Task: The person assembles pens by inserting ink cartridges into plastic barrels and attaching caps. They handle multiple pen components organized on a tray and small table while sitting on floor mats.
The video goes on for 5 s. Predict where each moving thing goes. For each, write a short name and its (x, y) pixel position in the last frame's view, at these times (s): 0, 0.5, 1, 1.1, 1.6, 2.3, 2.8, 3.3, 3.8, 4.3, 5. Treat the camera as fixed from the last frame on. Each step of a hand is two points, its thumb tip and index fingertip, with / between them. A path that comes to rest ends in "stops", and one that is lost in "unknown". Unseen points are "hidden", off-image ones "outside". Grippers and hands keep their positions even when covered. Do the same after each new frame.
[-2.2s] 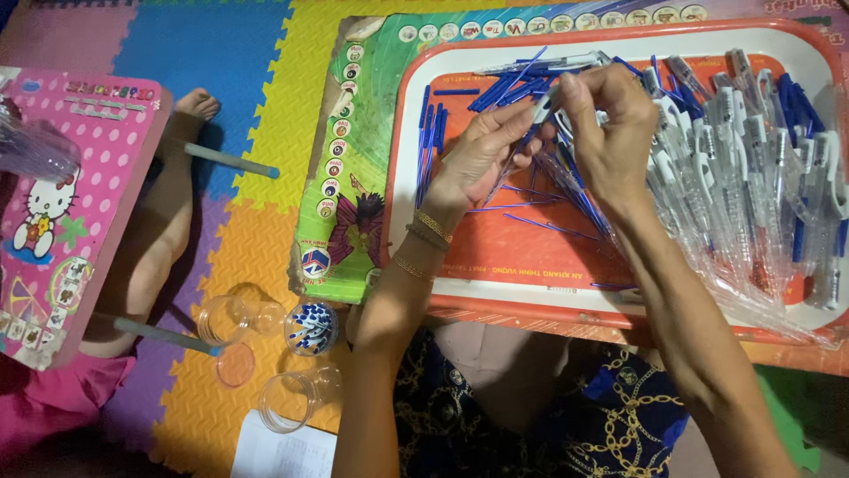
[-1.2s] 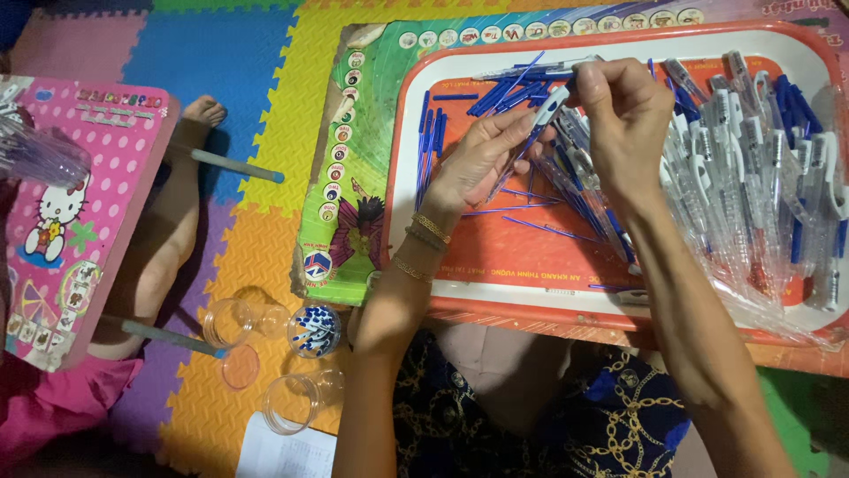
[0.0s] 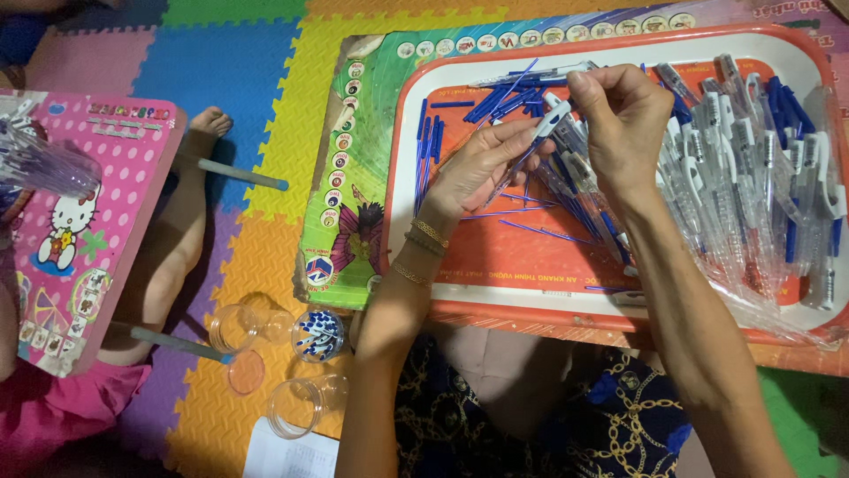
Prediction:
clear pen with white clip: (527, 151) (515, 154) (520, 149) (522, 149) (523, 150) (523, 143) (516, 141) (529, 156) (528, 159) (532, 169) (534, 175)
blue pen cap piece: (572, 98) (547, 101) (563, 97) (567, 97) (576, 96) (577, 90) (569, 90) (576, 96) (578, 101) (583, 104) (570, 109)
left hand: (531, 136)/(550, 120) (521, 134)/(538, 127) (543, 151)/(547, 119) (542, 151)/(547, 117) (543, 151)/(547, 115) (541, 147)/(542, 108) (538, 142)/(539, 106) (532, 140)/(547, 117) (535, 145)/(551, 116) (539, 153)/(558, 131) (538, 156)/(556, 120)
right hand: (573, 73)/(577, 86) (560, 92)/(554, 115) (568, 76)/(563, 89) (572, 74)/(572, 90) (589, 67)/(579, 85) (597, 66)/(584, 92) (576, 74)/(570, 90) (594, 64)/(584, 82) (594, 61)/(601, 72) (606, 56)/(606, 72) (570, 71)/(585, 80)

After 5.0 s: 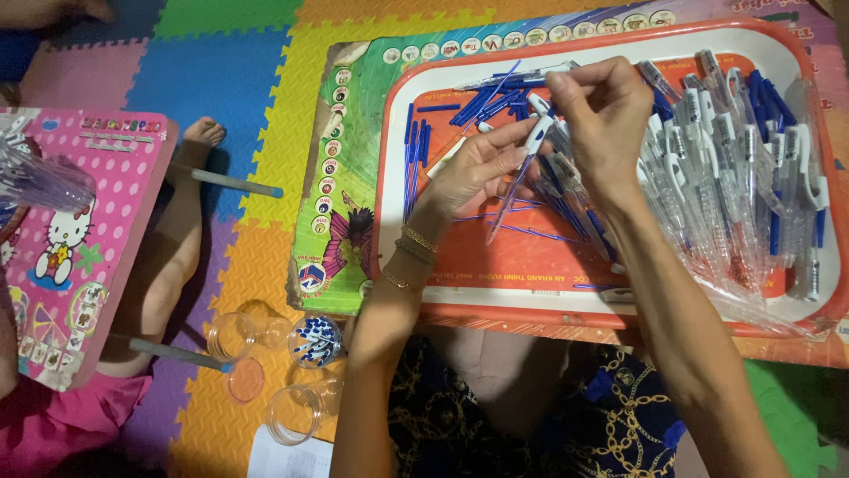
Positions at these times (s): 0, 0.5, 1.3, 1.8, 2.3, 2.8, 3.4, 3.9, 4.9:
blue pen cap piece: (553, 109) (526, 105) (539, 103) (535, 101) (522, 104) (535, 100) (538, 105) (540, 108) (534, 103)
left hand: (525, 157)/(541, 120) (512, 145)/(526, 112) (518, 148)/(537, 120) (516, 146)/(529, 112) (513, 140)/(524, 111) (518, 144)/(534, 113) (520, 148)/(538, 121) (519, 149)/(537, 123) (515, 144)/(529, 111)
right hand: (551, 71)/(567, 80) (534, 93)/(541, 126) (545, 87)/(533, 88) (538, 92)/(527, 87) (528, 98)/(528, 115) (541, 87)/(535, 95) (539, 88)/(541, 95) (539, 90)/(534, 101) (532, 90)/(531, 100)

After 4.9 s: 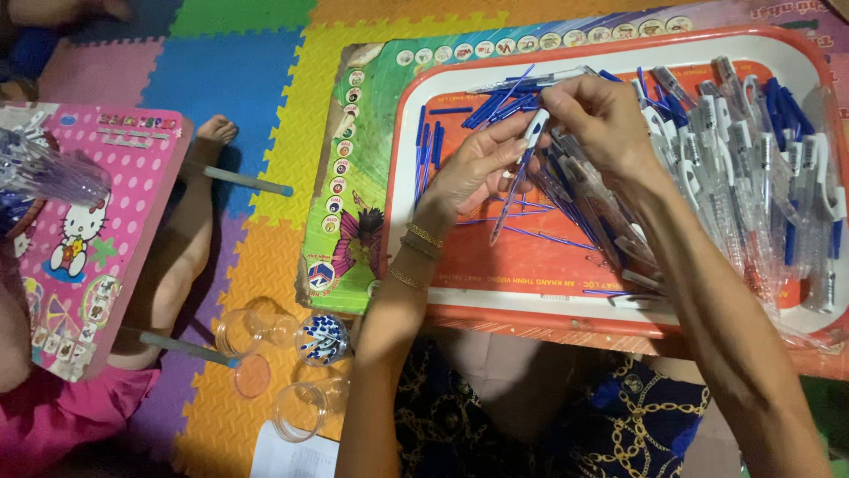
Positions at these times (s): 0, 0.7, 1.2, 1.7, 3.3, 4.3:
clear pen with white clip: (519, 175) (522, 182) (521, 182) (518, 178) (267, 282) hidden
blue pen cap piece: (547, 106) (570, 120) (569, 123) (563, 123) hidden hidden
left hand: (526, 147)/(541, 115) (533, 165)/(555, 124) (530, 161)/(556, 128) (533, 149)/(556, 142) (262, 268)/(216, 254) (373, 239)/(387, 223)
right hand: (544, 94)/(543, 103) (587, 88)/(579, 99) (579, 90)/(589, 98) (571, 97)/(576, 106) (661, 143)/(648, 167) (570, 229)/(538, 213)

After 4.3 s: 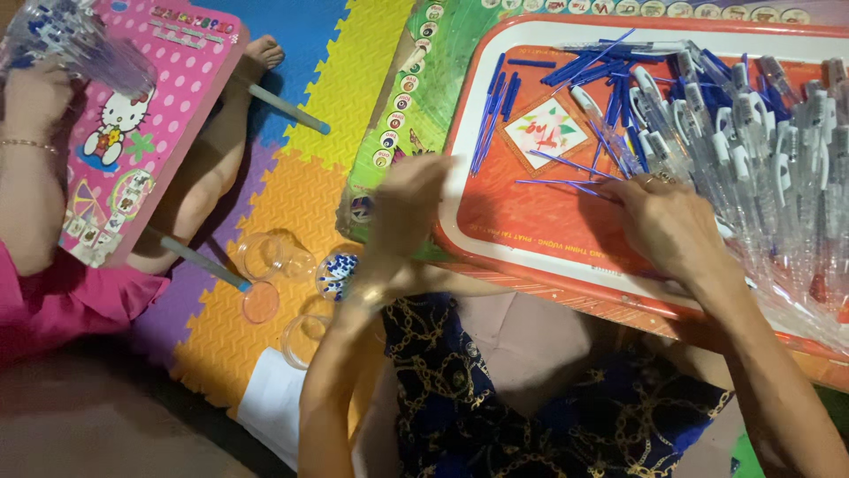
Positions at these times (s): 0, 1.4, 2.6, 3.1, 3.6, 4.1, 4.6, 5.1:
clear pen with white clip: (597, 127) (597, 127) (592, 133) (583, 120) (588, 105) (609, 108) (492, 57) (490, 122)
thin blue ink cartridge: (568, 183) (714, 134) (574, 44) outside outside hidden hidden hidden
left hand: (434, 175)/(454, 160) (606, 164)/(618, 158) (569, 108)/(572, 84) (550, 62)/(551, 46) (579, 61)/(584, 39) (614, 87)/(618, 33) (480, 27)/outside (490, 88)/(495, 53)
right hand: (634, 206)/(602, 185) (678, 150)/(692, 150) (609, 161)/(620, 152) (608, 158)/(606, 147) (601, 154)/(603, 140) (661, 202)/(657, 183) (600, 199)/(582, 182) (505, 118)/(509, 108)

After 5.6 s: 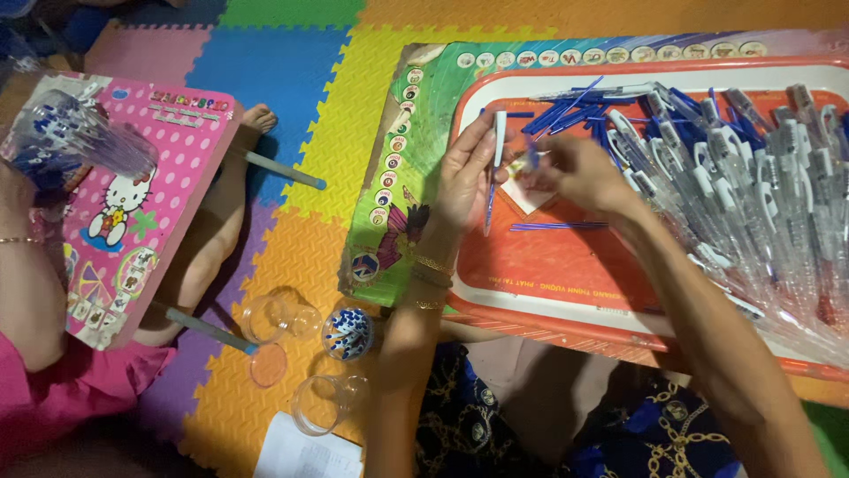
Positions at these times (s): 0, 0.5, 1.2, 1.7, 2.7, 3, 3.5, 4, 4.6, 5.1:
clear pen with white clip: (495, 173) (556, 175) (558, 194) (558, 198) (557, 202) (557, 207) (553, 203) (555, 199) (556, 200) (532, 208)
blue pen cap piece: (533, 159) (640, 96) (615, 141) (627, 130) (601, 148) (602, 150) (590, 153) (591, 145) hidden hidden
left hand: (493, 137)/(495, 109) (575, 146)/(589, 121) (580, 167)/(598, 148) (583, 177)/(599, 157) (576, 174)/(589, 161) (579, 175)/(594, 165) (571, 169)/(584, 161) (576, 163)/(586, 155) (575, 172)/(587, 157) (551, 173)/(561, 158)
right hand: (533, 176)/(524, 153) (642, 119)/(641, 113) (637, 119)/(665, 95) (609, 135)/(634, 107) (615, 130)/(617, 113) (619, 125)/(623, 118) (594, 145)/(594, 135) (594, 138)/(588, 131) (595, 134)/(598, 131) (575, 147)/(573, 149)

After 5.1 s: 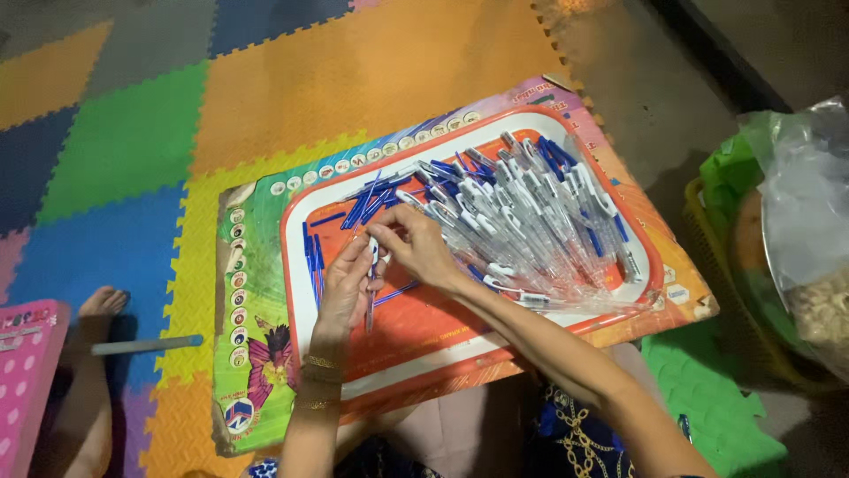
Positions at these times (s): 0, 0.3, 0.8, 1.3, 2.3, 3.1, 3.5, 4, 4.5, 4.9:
clear pen with white clip: (371, 284) (376, 279) (385, 277) (388, 263) (402, 253) (405, 254) (408, 254) (409, 260) (398, 258) (396, 257)
left hand: (372, 251)/(376, 235) (374, 247)/(381, 232) (378, 242)/(387, 220) (386, 221)/(388, 204) (398, 218)/(403, 212) (397, 220)/(405, 207) (401, 223)/(409, 206) (404, 229)/(413, 207) (394, 222)/(404, 210) (391, 220)/(401, 210)
right hand: (367, 229)/(371, 229) (374, 222)/(377, 227) (386, 212)/(378, 207) (387, 205)/(388, 209) (385, 193)/(391, 190) (393, 194)/(394, 186) (388, 193)/(387, 187) (405, 178)/(401, 177) (388, 194)/(392, 206) (385, 201)/(383, 199)

